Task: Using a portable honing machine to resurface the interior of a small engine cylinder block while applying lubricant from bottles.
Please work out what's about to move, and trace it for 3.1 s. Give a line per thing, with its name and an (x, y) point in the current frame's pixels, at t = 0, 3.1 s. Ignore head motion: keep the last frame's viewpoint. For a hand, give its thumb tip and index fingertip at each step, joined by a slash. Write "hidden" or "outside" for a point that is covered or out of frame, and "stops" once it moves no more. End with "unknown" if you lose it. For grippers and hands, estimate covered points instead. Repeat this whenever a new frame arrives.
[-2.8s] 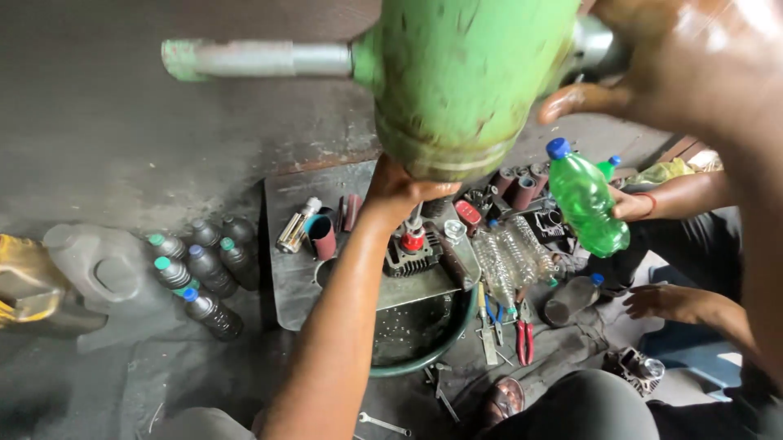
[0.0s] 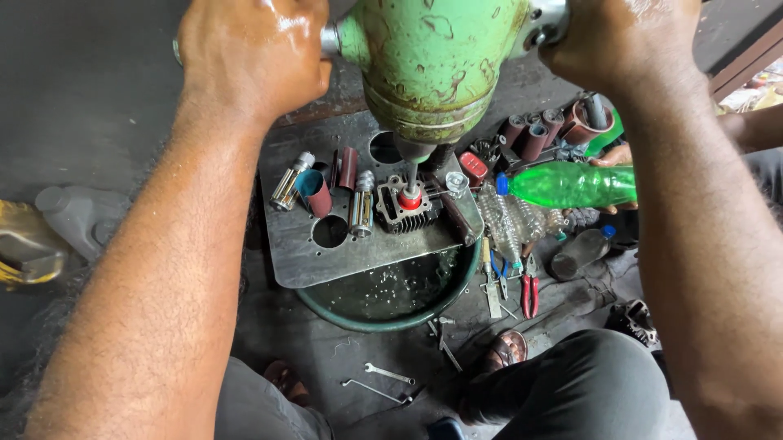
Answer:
green portable honing machine with side handles: (434, 59) (465, 63)
left hand: (313, 56)/(308, 21) (319, 40)/(309, 9)
right hand: (554, 42)/(579, 7) (588, 62)/(590, 5)

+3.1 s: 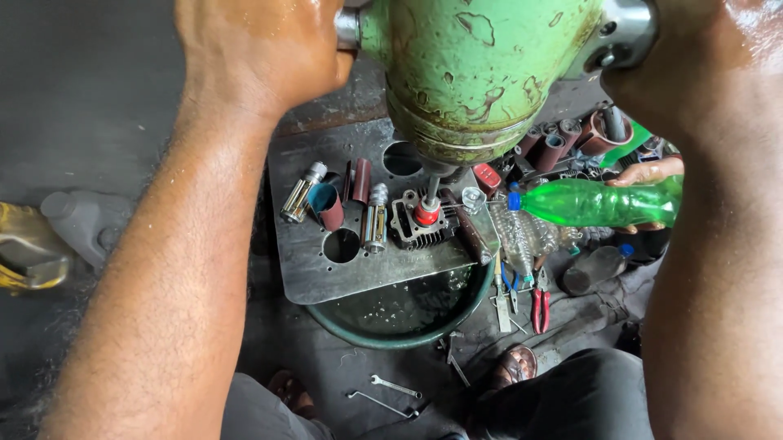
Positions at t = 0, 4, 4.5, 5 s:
left hand: (332, 40)/(323, 8) (361, 60)/(344, 33) unknown

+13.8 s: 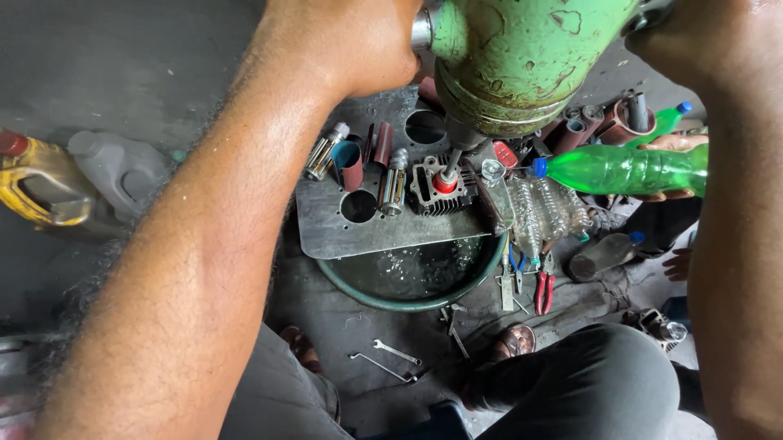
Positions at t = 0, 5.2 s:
green portable honing machine with side handles: (516, 59) (500, 74)
right hand: (635, 37)/(657, 12) (659, 91)/(661, 44)

